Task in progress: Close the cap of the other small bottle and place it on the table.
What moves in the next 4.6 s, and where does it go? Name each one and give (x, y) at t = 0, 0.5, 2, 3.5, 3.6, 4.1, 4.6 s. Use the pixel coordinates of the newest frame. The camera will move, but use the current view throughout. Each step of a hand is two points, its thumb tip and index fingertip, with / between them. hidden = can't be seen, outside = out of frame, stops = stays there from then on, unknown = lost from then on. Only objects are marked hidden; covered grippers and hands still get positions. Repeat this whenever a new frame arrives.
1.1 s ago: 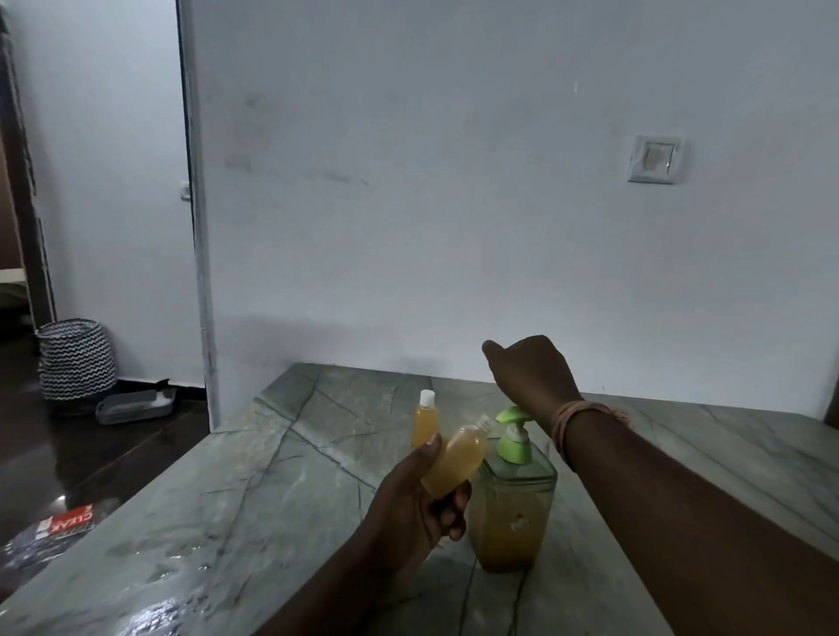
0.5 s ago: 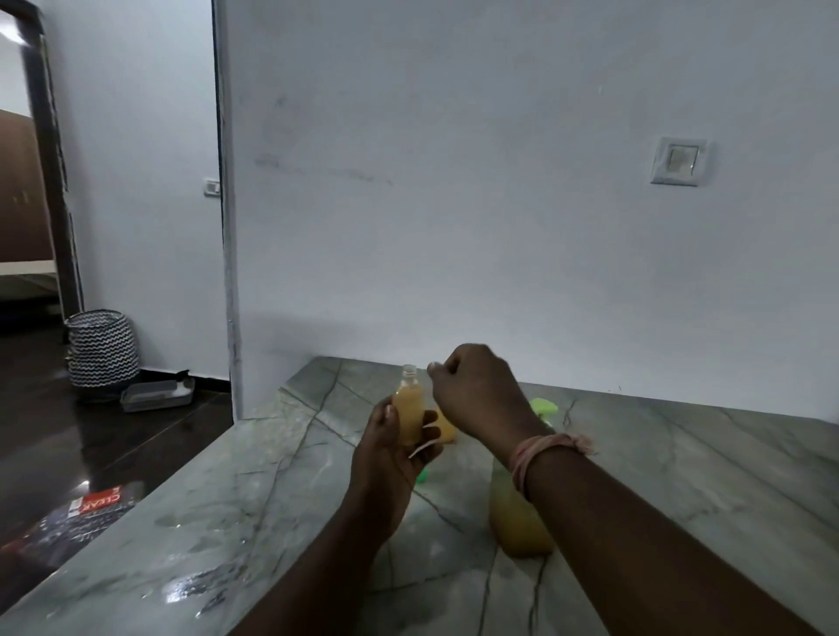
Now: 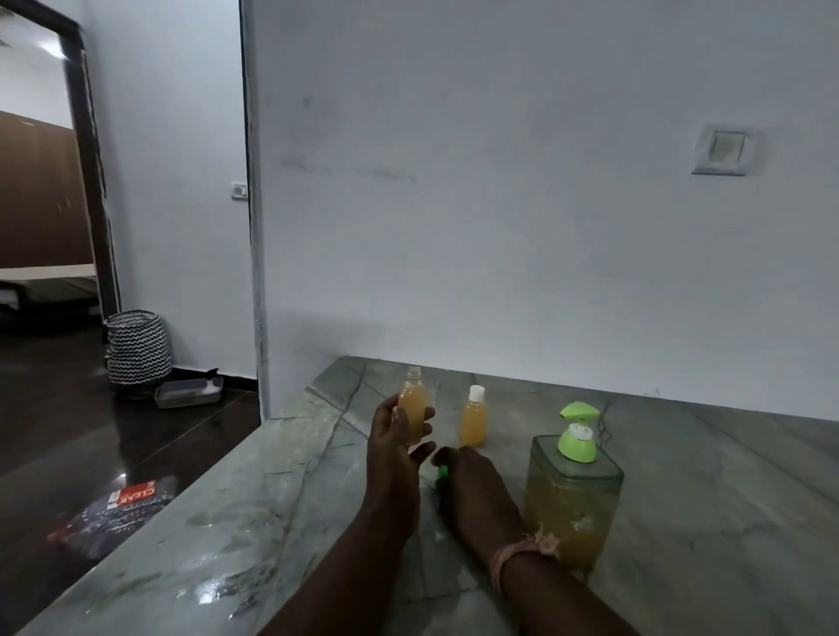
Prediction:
small oval bottle of orange liquid: (413, 405) (421, 409) (429, 415) (433, 412) (431, 411) (435, 409) (433, 418)
small green bottle cap: (443, 471) (449, 367) (436, 379) hidden hidden hidden hidden
left hand: (400, 407)/(415, 394) (400, 408)/(414, 395) (409, 410)/(415, 401) (421, 408)/(422, 398) (418, 408)/(419, 396) (400, 435)/(397, 403) (406, 448)/(406, 405)
right hand: (440, 475)/(431, 451) (441, 370)/(444, 355) (434, 351)/(448, 356) (438, 381)/(446, 388) (432, 378)/(441, 386) (436, 378)/(442, 383) (420, 385)/(437, 379)

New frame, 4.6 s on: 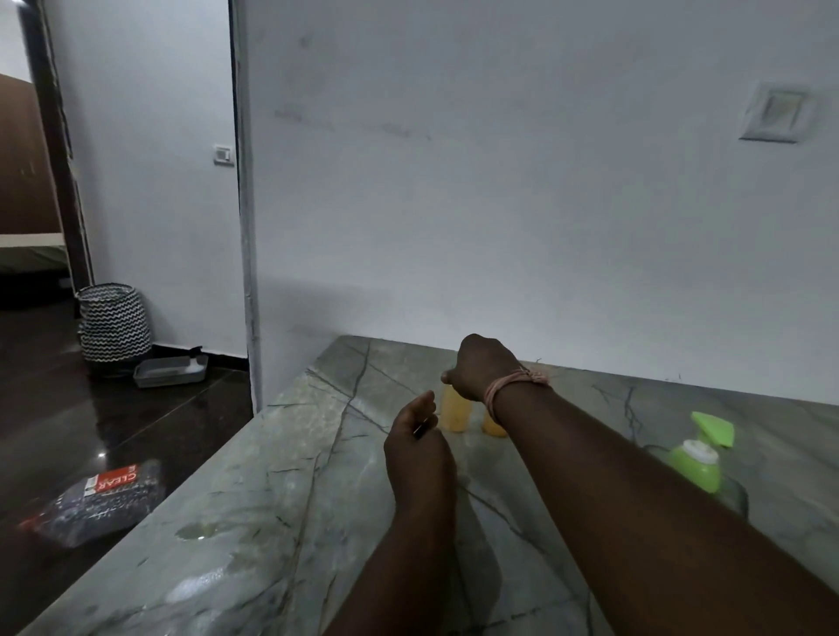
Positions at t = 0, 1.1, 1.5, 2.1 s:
large bottle with green pump: (701, 490) (706, 564) (680, 535) (588, 419)
left hand: (431, 443)/(430, 393) (683, 543)/(638, 468) (673, 497)/(644, 466) (584, 399)/(556, 381)
right hand: (444, 370)/(462, 364) (788, 448)/(753, 457) (708, 456)/(676, 477) (613, 378)/(596, 397)

